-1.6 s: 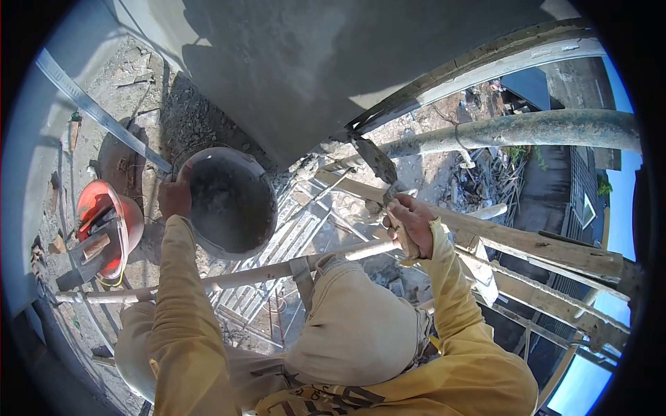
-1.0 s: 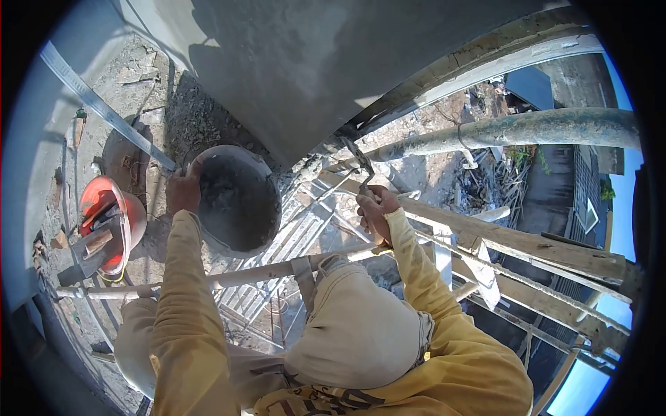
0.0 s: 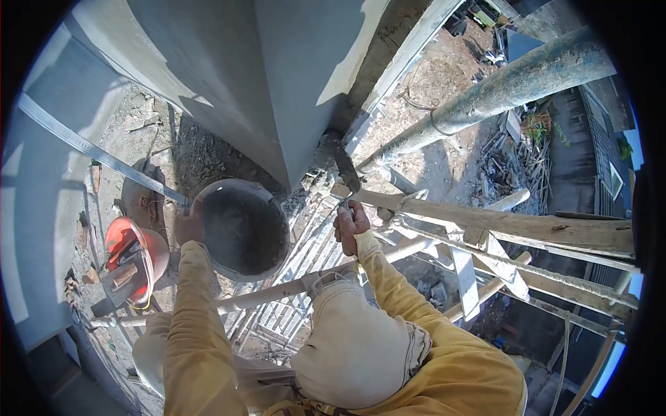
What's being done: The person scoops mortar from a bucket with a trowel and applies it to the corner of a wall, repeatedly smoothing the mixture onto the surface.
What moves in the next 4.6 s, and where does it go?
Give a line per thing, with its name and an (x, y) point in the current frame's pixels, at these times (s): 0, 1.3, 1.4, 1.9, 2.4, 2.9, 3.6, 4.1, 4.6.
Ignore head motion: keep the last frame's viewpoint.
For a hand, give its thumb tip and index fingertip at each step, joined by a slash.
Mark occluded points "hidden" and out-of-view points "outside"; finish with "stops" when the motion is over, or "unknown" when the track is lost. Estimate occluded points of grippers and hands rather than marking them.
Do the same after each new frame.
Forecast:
steel trowel with wooden handle: (349, 179) (354, 186) (356, 186) (368, 212) (271, 221) (270, 246) (269, 248) (252, 234) (257, 223)
grey mortar bucket: (239, 229) (236, 231) (236, 232) (237, 231) (249, 232) (250, 234) (254, 235) (260, 235) (262, 232)
left hand: (201, 199)/(189, 212) (187, 216)/(187, 205) (183, 217)/(187, 202) (192, 207)/(186, 216) (205, 204)/(199, 216) (213, 205)/(200, 218) (216, 207)/(200, 212) (225, 209)/(212, 222) (226, 205)/(213, 221)
right hand: (340, 210)/(342, 205) (345, 215)/(357, 206) (348, 214)/(358, 205) (369, 254)/(376, 237) (292, 237)/(290, 226) (284, 255)/(284, 253) (281, 257)/(284, 253) (265, 258)/(265, 253) (270, 227)/(270, 220)

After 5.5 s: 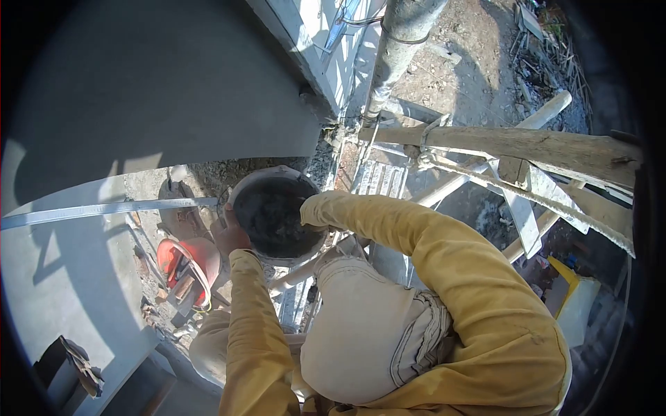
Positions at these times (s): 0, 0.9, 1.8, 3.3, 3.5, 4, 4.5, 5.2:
steel trowel with wooden handle: (291, 214) (281, 227) (281, 235) (274, 235) (268, 235) (289, 216) (289, 233) (297, 218)
left hand: (228, 205)/(227, 220) (223, 213)/(221, 218) (224, 210)/(223, 224) (216, 221)/(225, 234) (220, 217)/(227, 233) (228, 211)/(229, 225) (229, 210)/(230, 223) (238, 209)/(238, 227)
right hand: (305, 226)/(307, 224) (301, 240)/(304, 236) (289, 243)/(297, 239) (291, 251)/(298, 240) (282, 252)/(292, 246) (306, 216)/(313, 215) (298, 243)/(301, 237) (311, 217)/(318, 213)

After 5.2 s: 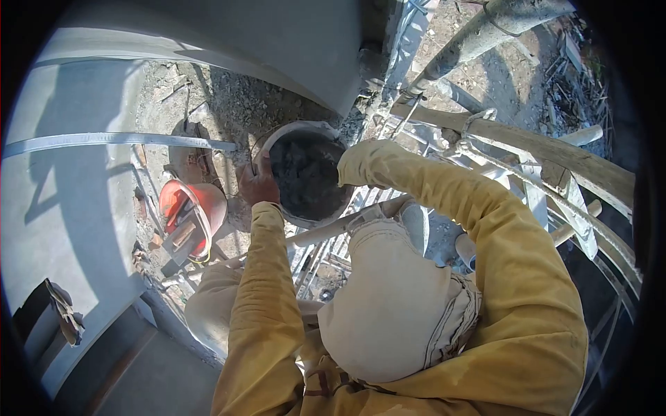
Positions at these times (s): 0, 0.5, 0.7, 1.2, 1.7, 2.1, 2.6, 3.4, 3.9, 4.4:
steel trowel with wooden handle: (328, 175) (309, 195) (311, 183) (332, 168) (331, 174) (322, 184) (326, 162) (297, 186) (386, 159) (415, 78)
grey mortar bucket: (305, 174) (299, 174) (297, 174) (305, 174) (300, 174) (300, 173) (302, 172) (287, 172) (292, 168) (290, 164)
left hand: (268, 154)/(262, 174) (249, 154)/(249, 171) (247, 155)/(245, 172) (265, 154)/(260, 169) (253, 150)/(253, 165) (253, 151)/(251, 167) (255, 150)/(253, 166) (241, 153)/(240, 164) (238, 147)/(238, 164) (233, 145)/(236, 162)
right hand: (344, 177)/(349, 174) (332, 210)/(337, 203) (336, 200)/(332, 183) (350, 174)/(357, 180) (380, 205)/(382, 200) (341, 192)/(337, 189) (359, 169)/(359, 161) (334, 186)/(319, 176) (426, 181)/(413, 162) (457, 132)/(458, 104)

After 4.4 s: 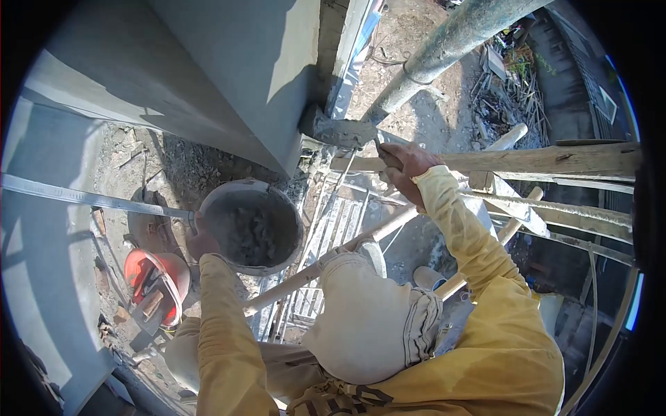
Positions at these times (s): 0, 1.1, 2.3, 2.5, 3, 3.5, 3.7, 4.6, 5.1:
steel trowel with wooden handle: (352, 134) (348, 152) (339, 148) (326, 146) (319, 134) (334, 143) (351, 152) (274, 245) (275, 207)
left hand: (198, 210)/(200, 227) (201, 208)/(202, 222) (200, 213)/(203, 229) (200, 213)/(205, 234) (202, 214)/(203, 230) (200, 215)/(206, 235) (201, 215)/(202, 234) (213, 213)/(211, 230) (218, 209)/(213, 226)
right hand: (391, 170)/(388, 148) (367, 194)/(372, 173) (350, 188)/(355, 171) (331, 179)/(335, 163) (319, 161)/(325, 149) (351, 173)/(355, 161) (367, 182)/(373, 170) (301, 240)/(289, 237) (299, 208)/(293, 199)

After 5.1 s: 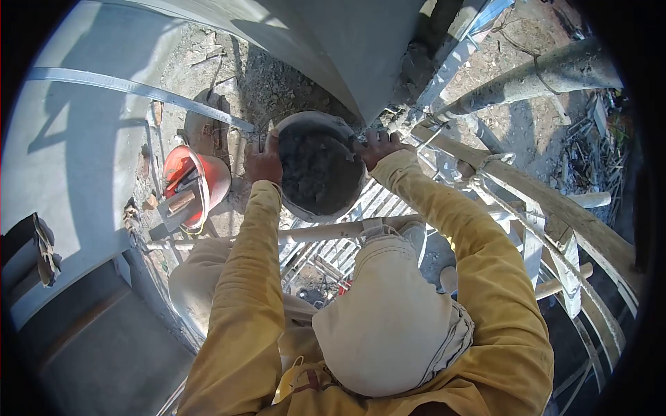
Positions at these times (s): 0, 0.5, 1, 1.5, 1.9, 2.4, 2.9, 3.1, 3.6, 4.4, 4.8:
steel trowel with wooden handle: (339, 150) (326, 193) (337, 184) (452, 144) (473, 85) (471, 91) (465, 118) (448, 88) (457, 117) (436, 79) (468, 120)
grey mortar bucket: (315, 166) (309, 169) (312, 164) (311, 156) (310, 154) (304, 155) (306, 152) (303, 152) (299, 152) stops
left hand: (276, 131)/(267, 146) (269, 134)/(260, 149) (265, 130)/(257, 144) (267, 117)/(254, 133) (273, 107)/(262, 120) (267, 106)/(258, 118) (272, 104)/(259, 115) (266, 106)/(254, 115) (262, 107)/(248, 117) (258, 110)/(246, 120) (260, 108)/(245, 122)
right hand: (365, 160)/(361, 149) (358, 187)/(346, 182) (377, 195)/(365, 184) (486, 194)/(488, 166) (511, 150)/(517, 130) (484, 160)/(490, 161) (427, 175)/(444, 171) (418, 137)/(433, 138) (404, 154)/(422, 155) (414, 116)/(423, 118) (438, 153)/(451, 154)

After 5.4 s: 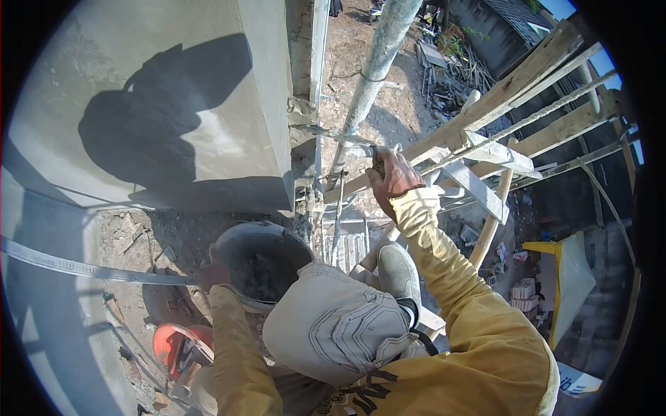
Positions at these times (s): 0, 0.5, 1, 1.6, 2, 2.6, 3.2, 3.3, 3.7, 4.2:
steel trowel with wooden handle: (349, 138) (333, 112) (340, 126) (334, 153) (322, 227) (276, 276) (282, 272) (297, 258) (359, 170) (343, 86)
grey mortar bucket: (263, 266) (263, 266) (260, 267) (261, 268) (261, 267) (259, 279) (261, 277) (259, 275) (260, 271) (262, 269)
right hand: (374, 172)/(384, 158) (342, 163)/(346, 157) (347, 169)/(355, 165) (346, 183)/(352, 178) (355, 244)/(356, 227) (298, 272)/(286, 267) (317, 269)/(305, 258) (335, 258)/(324, 246) (408, 184)/(407, 163) (386, 101)/(402, 95)

